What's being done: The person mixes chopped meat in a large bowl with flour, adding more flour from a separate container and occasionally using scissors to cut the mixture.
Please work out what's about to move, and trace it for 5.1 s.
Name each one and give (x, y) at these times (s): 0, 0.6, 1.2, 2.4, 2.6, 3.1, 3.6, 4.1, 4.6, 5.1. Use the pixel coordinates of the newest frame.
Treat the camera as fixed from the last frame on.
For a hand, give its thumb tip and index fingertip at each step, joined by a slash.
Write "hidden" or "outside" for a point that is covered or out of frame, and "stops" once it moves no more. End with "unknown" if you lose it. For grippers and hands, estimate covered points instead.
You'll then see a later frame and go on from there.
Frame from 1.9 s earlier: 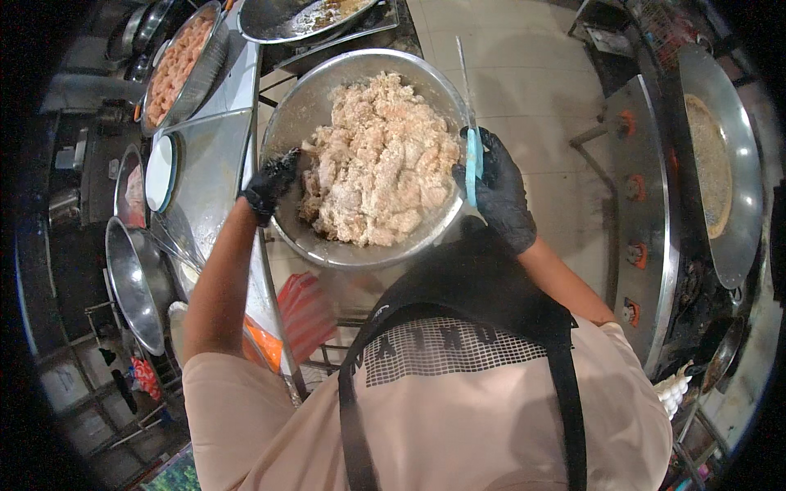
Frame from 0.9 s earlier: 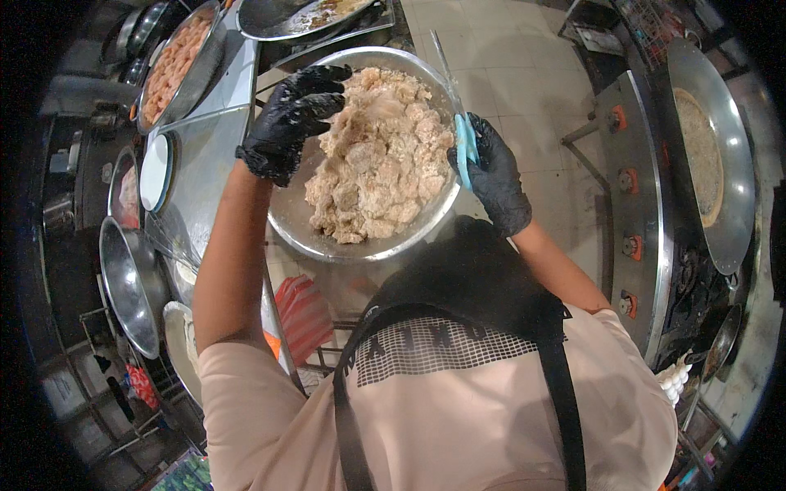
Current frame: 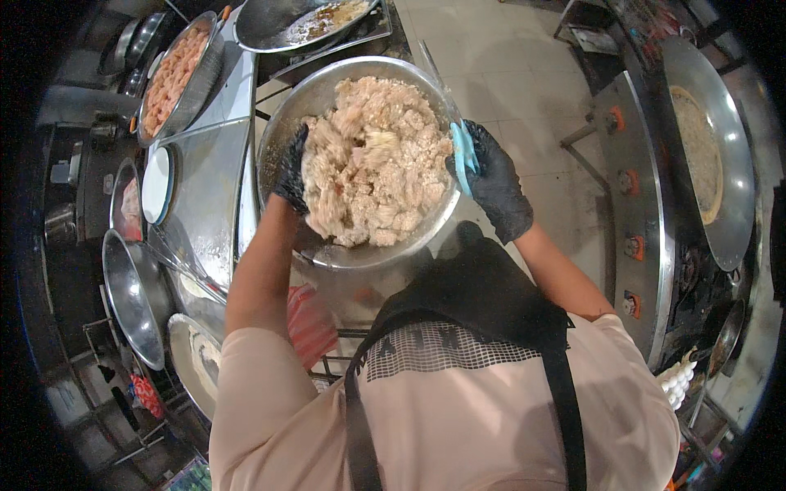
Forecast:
blue-handled scissors: (457, 126) (457, 123) (473, 105) (475, 101) (478, 104) (465, 112) (460, 115) (458, 118) stops
left hand: (312, 127)/(340, 124) (402, 223)/(407, 185) (213, 358)/(199, 351) (252, 349)/(221, 330) (241, 335)/(219, 320) (205, 361)/(197, 350) (221, 223)/(219, 205) (248, 102)/(266, 102) (309, 85)/(318, 82) (408, 196)/(398, 138)
right hand: (451, 161)/(463, 126) (450, 157)/(460, 124) (465, 150)/(471, 114) (473, 140)/(475, 110) (471, 143)/(475, 110) (458, 152)/(467, 117) (449, 152)/(460, 118) stops

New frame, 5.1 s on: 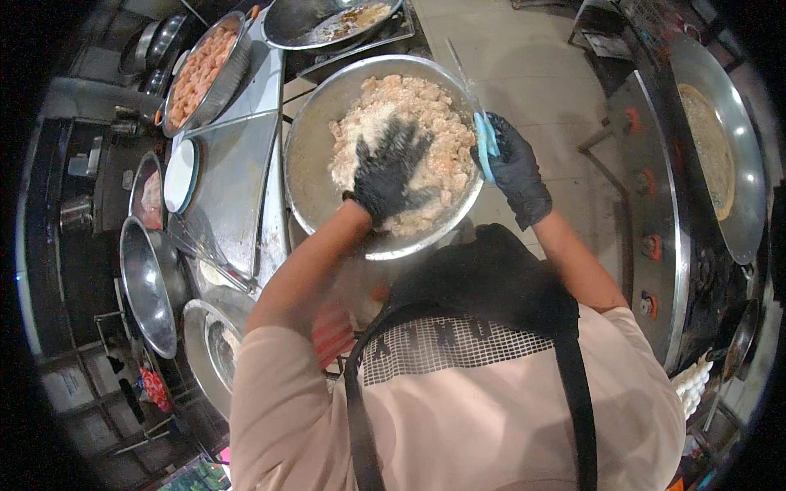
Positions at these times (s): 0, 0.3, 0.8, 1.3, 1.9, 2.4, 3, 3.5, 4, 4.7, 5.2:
blue-handled scissors: (478, 117) (481, 118) (475, 116) (476, 119) (477, 118) (478, 118) (478, 122) (476, 122) (471, 127) (475, 93) (500, 122)
floured chopped meat: (405, 147) (407, 155) (399, 158) (399, 159) (401, 155) (401, 148) (392, 155) (393, 150) (392, 154) (401, 160) (406, 178)
left hand: (433, 189)/(425, 133) (372, 114)/(357, 97) (351, 122)/(350, 117) (350, 146)/(370, 151) (352, 124)/(354, 101) (431, 165)/(427, 127) (351, 176)/(383, 177) (343, 138)/(369, 131) (339, 90)/(348, 83) (349, 133)/(357, 128) (404, 109)/(410, 102)
right hand: (474, 149)/(484, 120) (473, 151)/(484, 121) (473, 148)/(482, 118) (471, 151)/(481, 121) (472, 150)/(482, 122) (473, 148)/(480, 120) (470, 154)/(480, 125) (468, 155)/(478, 126) (469, 158)/(478, 130) (470, 131)/(481, 103) (475, 151)/(494, 127)

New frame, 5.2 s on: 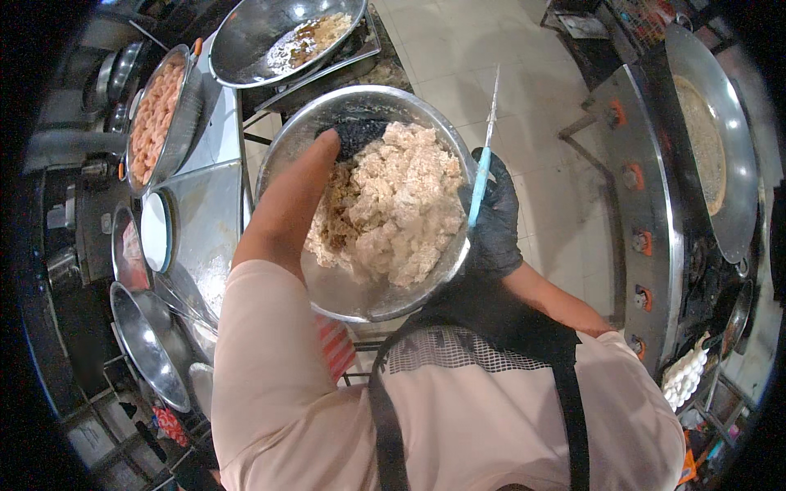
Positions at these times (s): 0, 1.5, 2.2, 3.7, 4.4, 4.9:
left hand: (376, 132)/(381, 122) (237, 386)/(223, 373) (242, 376)/(239, 364) (317, 190)/(322, 173) (341, 169)/(334, 145) (363, 156)/(362, 146)

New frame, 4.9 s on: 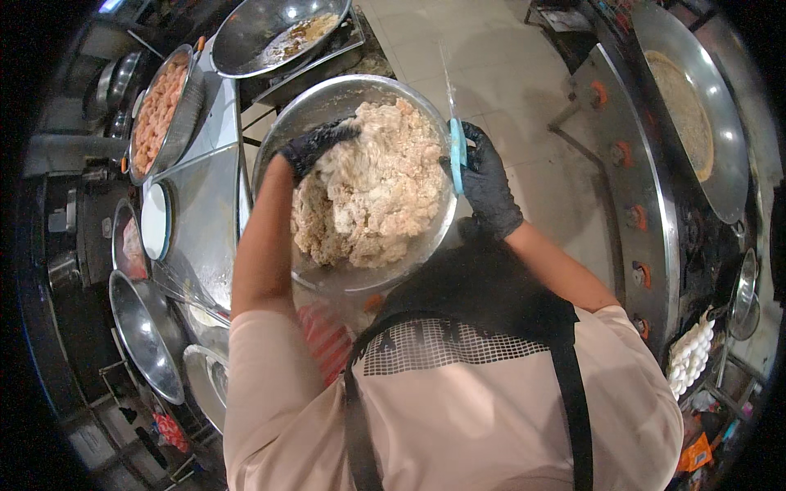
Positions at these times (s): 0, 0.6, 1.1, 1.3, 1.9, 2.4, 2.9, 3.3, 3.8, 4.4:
blue-handled scissors: (454, 122) (450, 123) (449, 128) (457, 127) (462, 113) (456, 115) (454, 110) (462, 151) (462, 150) (457, 144)
left hand: (350, 133)/(350, 128) (386, 181)/(388, 144) (373, 127)/(370, 111) (344, 152)/(339, 143) (364, 126)/(361, 116) (346, 240)/(353, 193) (328, 213)/(324, 184) (333, 120)/(333, 135) (319, 125)/(328, 127) (332, 212)/(320, 171)
right hand: (442, 160)/(451, 127) (442, 161)/(449, 129) (440, 157)/(449, 131) (445, 162)/(458, 132) (443, 150)/(463, 120) (443, 154)/(459, 125) (448, 148)/(461, 119) (445, 188)/(464, 157) (445, 186)/(462, 155) (442, 181)/(456, 153)

